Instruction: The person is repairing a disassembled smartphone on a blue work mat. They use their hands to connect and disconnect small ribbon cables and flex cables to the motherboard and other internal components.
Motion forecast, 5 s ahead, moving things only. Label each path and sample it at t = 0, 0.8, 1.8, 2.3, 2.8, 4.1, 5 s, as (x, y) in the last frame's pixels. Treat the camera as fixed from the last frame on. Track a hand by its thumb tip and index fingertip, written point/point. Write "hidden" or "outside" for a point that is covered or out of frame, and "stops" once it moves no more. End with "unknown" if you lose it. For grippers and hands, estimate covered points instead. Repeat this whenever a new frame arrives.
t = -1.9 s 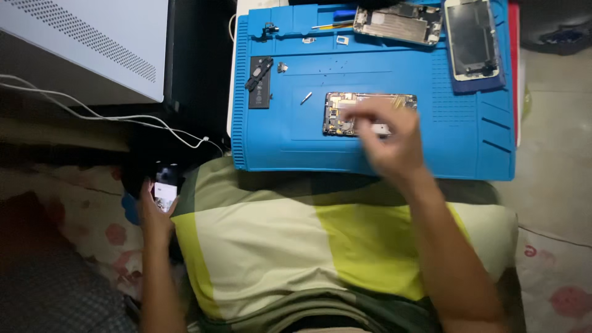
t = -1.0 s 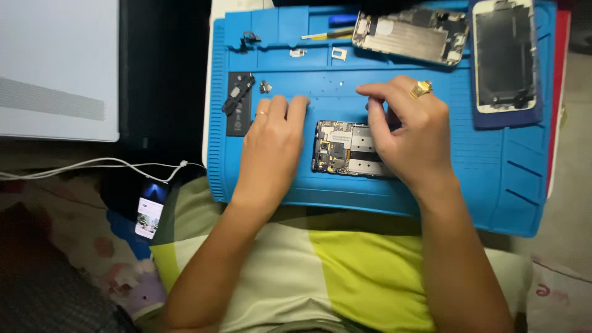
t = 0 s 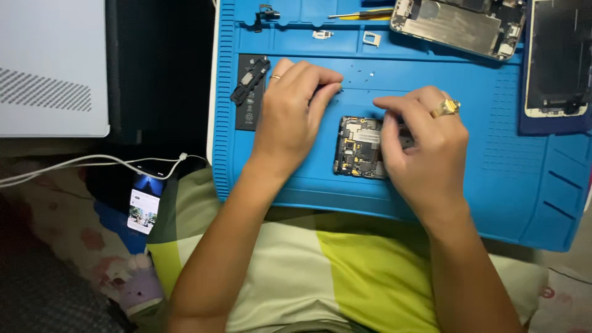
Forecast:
small metal screwdriver bit: hidden (357, 104) (369, 117) hidden hidden (320, 151) (321, 152)
opened phone chassis with exposed motherboard: (385, 148) (385, 148) (385, 148) (400, 151) stops
left hand: (337, 83)/(337, 83) (351, 98)/(354, 101) (364, 112)/(364, 115) (336, 127)/(334, 126) (340, 129)/(333, 133) (345, 132)/(347, 133) (344, 135)/(352, 134)
right hand: (394, 108)/(378, 105) (366, 118)/(369, 104) (373, 113)/(377, 121) (341, 175)/(350, 149) (338, 164)/(337, 156) (342, 165)/(340, 154) (342, 164)/(342, 157)

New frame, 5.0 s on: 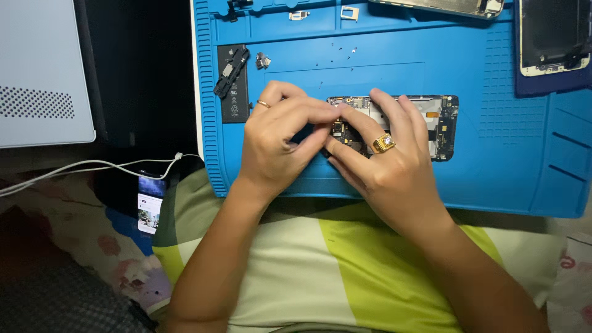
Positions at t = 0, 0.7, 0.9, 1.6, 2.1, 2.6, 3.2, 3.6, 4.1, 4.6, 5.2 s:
small metal screwdriver bit: (302, 135) (299, 135) (299, 133) (297, 133) (303, 135) (302, 136) (305, 138) (286, 128) (318, 89) (342, 81) (351, 115)
left hand: (328, 116)/(336, 114) (323, 115)/(334, 113) (336, 116)/(337, 112) (331, 117)/(335, 114) (327, 116)/(339, 104) (330, 117)/(333, 119) (329, 117)/(340, 110) (319, 111)/(322, 111) (341, 75)/(336, 78) (343, 79)/(340, 79) (349, 115)/(349, 116)
right hand: (329, 146)/(329, 139) (330, 145)/(328, 137) (329, 147)/(331, 141) (328, 145)/(330, 138) (327, 144)/(332, 142) (330, 144)/(337, 146) (331, 143)/(338, 144) (331, 145)/(328, 135) (396, 94)/(388, 78) (384, 94)/(386, 79) (360, 108)/(368, 112)

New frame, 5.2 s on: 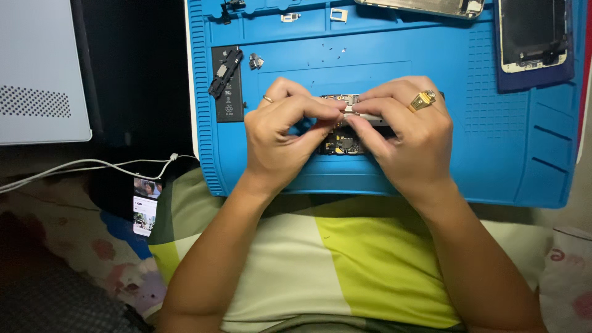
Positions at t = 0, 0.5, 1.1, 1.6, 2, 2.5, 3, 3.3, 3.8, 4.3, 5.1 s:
small metal screwdriver bit: (340, 112) (341, 112) (343, 112) (315, 119) hidden hidden hidden hidden (297, 144) stops
left hand: (339, 112)/(338, 113) (340, 113)/(336, 114) (339, 113)/(337, 113) (308, 119)/(311, 115) (313, 127)/(316, 119) (316, 130)/(323, 122) (315, 126)/(327, 129) (325, 129)/(323, 131) (330, 133)/(325, 130) (329, 129)/(328, 127) (331, 133)/(331, 128)
right hand: (348, 106)/(357, 110) (354, 106)/(357, 110) (352, 106)/(357, 109) (330, 134)/(341, 118) (324, 141)/(342, 115) stops

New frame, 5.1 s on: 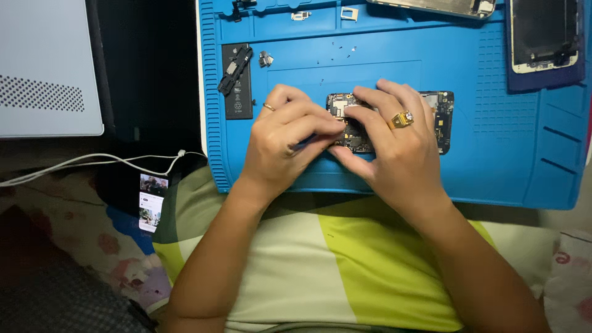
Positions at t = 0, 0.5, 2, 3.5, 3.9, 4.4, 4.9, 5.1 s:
small metal screwdriver bit: (305, 142) (305, 144) (277, 113) hidden hidden (342, 107) stops
left hand: (340, 131)/(340, 125) (340, 130)/(341, 127) (306, 97)/(308, 93) (321, 59)/(326, 52) (331, 85)/(333, 84) (337, 104)/(336, 99) stops
right hand: (335, 137)/(352, 112) (333, 138)/(352, 112) (329, 144)/(340, 106) (352, 101)/(359, 79) (348, 102)/(356, 89) (345, 107)/(353, 106) (348, 105)/(357, 110) (349, 106)/(357, 111)

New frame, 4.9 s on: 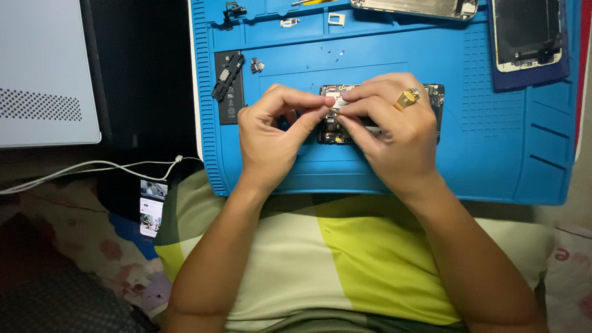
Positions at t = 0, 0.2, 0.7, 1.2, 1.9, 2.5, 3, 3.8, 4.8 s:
small metal screwdriver bit: (331, 109) (331, 110) (332, 110) (333, 110) (312, 126) hidden hidden hidden hidden
left hand: (325, 106)/(324, 101) (326, 106)/(324, 103) (326, 107)/(324, 104) (328, 107)/(326, 105) (305, 123)/(308, 123) (317, 136)/(318, 131) (312, 134)/(322, 135) (322, 138)/(331, 139) (316, 140)/(318, 141)
right hand: (337, 107)/(345, 112) (338, 108)/(346, 112) (336, 108)/(347, 115) (337, 108)/(346, 115) (326, 141)/(325, 96) (329, 137)/(327, 100) (331, 134)/(328, 101) (333, 137)/(328, 100) (328, 132)/(328, 100)

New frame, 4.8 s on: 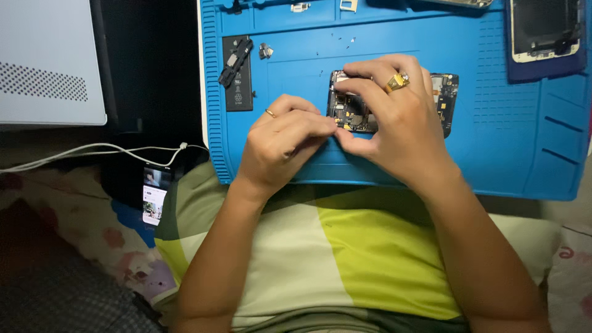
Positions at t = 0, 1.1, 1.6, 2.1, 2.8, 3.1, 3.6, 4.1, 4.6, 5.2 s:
small metal screwdriver bit: hidden (287, 138) hidden hidden hidden (323, 121) (323, 121) hidden hidden hidden
opened phone chassis with exposed motherboard: (392, 103) (391, 100) (383, 95) (389, 97) (392, 98) (389, 92) (388, 94) (392, 100) stops
left hand: (327, 127)/(329, 128) (323, 119)/(322, 117) (314, 115)/(309, 114) (315, 121)/(319, 122) (319, 123)/(319, 121) (320, 122)/(313, 118) (321, 121)/(317, 120) (324, 33)/(328, 27) (329, 20)/(334, 16) (348, 28)/(350, 23)
right hand: (338, 120)/(340, 87) (338, 124)/(342, 81) (333, 115)/(367, 100) (341, 119)/(367, 97) (346, 127)/(370, 97) (321, 125)/(332, 112) (327, 116)/(338, 119) (365, 42)/(369, 39) (384, 40)/(381, 41) (387, 41)/(382, 39)

